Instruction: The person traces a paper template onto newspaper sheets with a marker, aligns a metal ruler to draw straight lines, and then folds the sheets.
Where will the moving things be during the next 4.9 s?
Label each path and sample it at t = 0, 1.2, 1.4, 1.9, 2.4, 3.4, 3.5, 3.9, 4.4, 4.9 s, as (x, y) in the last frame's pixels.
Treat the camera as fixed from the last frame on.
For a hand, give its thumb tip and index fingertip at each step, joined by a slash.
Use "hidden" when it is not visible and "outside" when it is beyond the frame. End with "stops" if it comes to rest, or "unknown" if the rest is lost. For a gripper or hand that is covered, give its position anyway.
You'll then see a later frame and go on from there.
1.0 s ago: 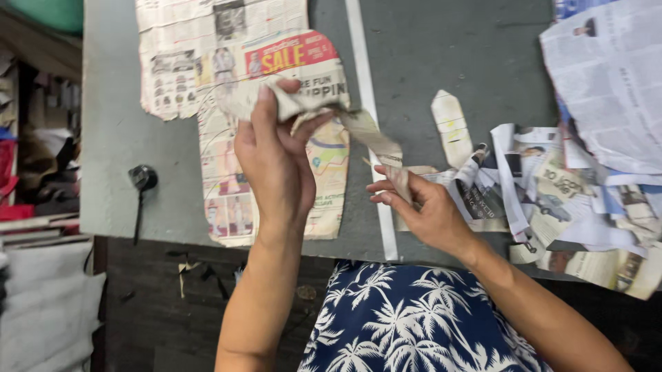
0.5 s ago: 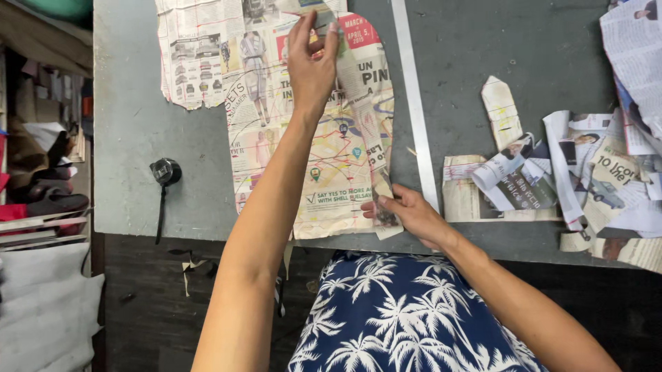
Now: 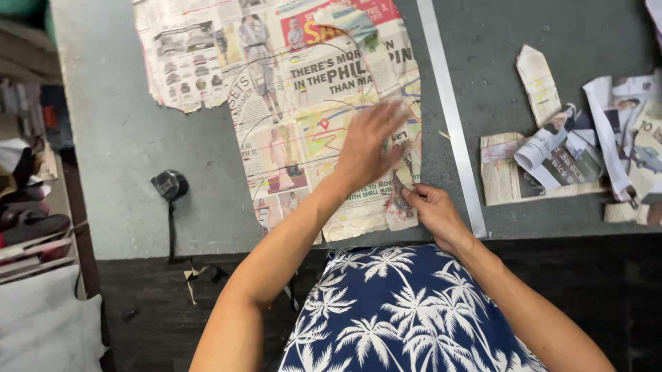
curved newspaper template strip: (391, 88) (412, 88) (415, 83) (416, 89) (418, 85) (400, 73) (400, 73) (400, 73) (405, 81) outside
left hand: (404, 146)/(407, 110) (411, 110)/(411, 72) (414, 110)/(413, 70) (420, 110)/(422, 69) (415, 118)/(398, 80) (300, 214)/(273, 199) (298, 215)/(268, 202) (298, 218)/(255, 213) (319, 182)/(284, 158) (329, 179)/(311, 152)
right hand: (405, 192)/(396, 195) (408, 218)/(414, 173) (407, 217)/(415, 171) (408, 217)/(412, 171) (410, 212)/(414, 165) (392, 213)/(377, 181) (391, 213)/(376, 180) (383, 212)/(371, 179) (420, 115)/(415, 82) outside

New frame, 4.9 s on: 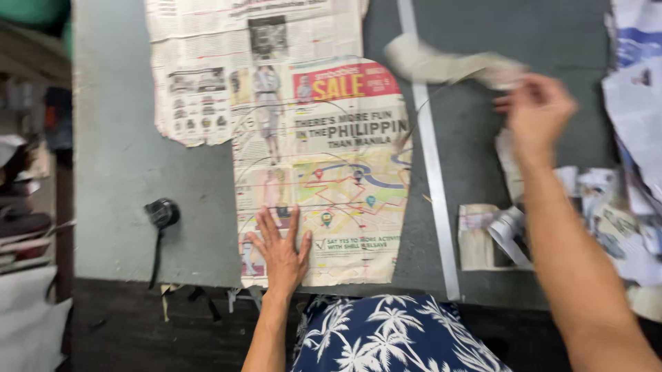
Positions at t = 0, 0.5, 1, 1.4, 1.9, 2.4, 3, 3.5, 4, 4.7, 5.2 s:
curved newspaper template strip: (455, 68) (479, 24) stops
rounded newspaper pattern with SALE ad and map: (319, 174) (319, 174) (319, 174) (319, 174) (319, 174) (319, 174) (307, 156) (229, 200) stops
black tape measure with strap: (162, 213) (162, 213) (164, 211) (161, 215) (242, 229) (243, 220) (214, 240) (185, 221) (224, 174) (231, 164) (230, 165)
left hand: (309, 234)/(296, 207) (215, 213)/(184, 199) (182, 206)/(147, 193) (175, 209)/(144, 198) (250, 214)/(245, 212) (248, 217)/(240, 192) (217, 229)/(219, 234) (191, 211)/(187, 211) (233, 167)/(229, 167) (240, 161)/(235, 160) (239, 160)/(235, 159)
right hand: (520, 80)/(520, 78) (544, 125)/(546, 120) (498, 178)/(530, 159) (451, 154)/(473, 134) (253, 216)/(254, 214) (279, 190)/(283, 188) (288, 140)/(281, 112) (240, 215)/(243, 184) (275, 187)/(284, 152) stops

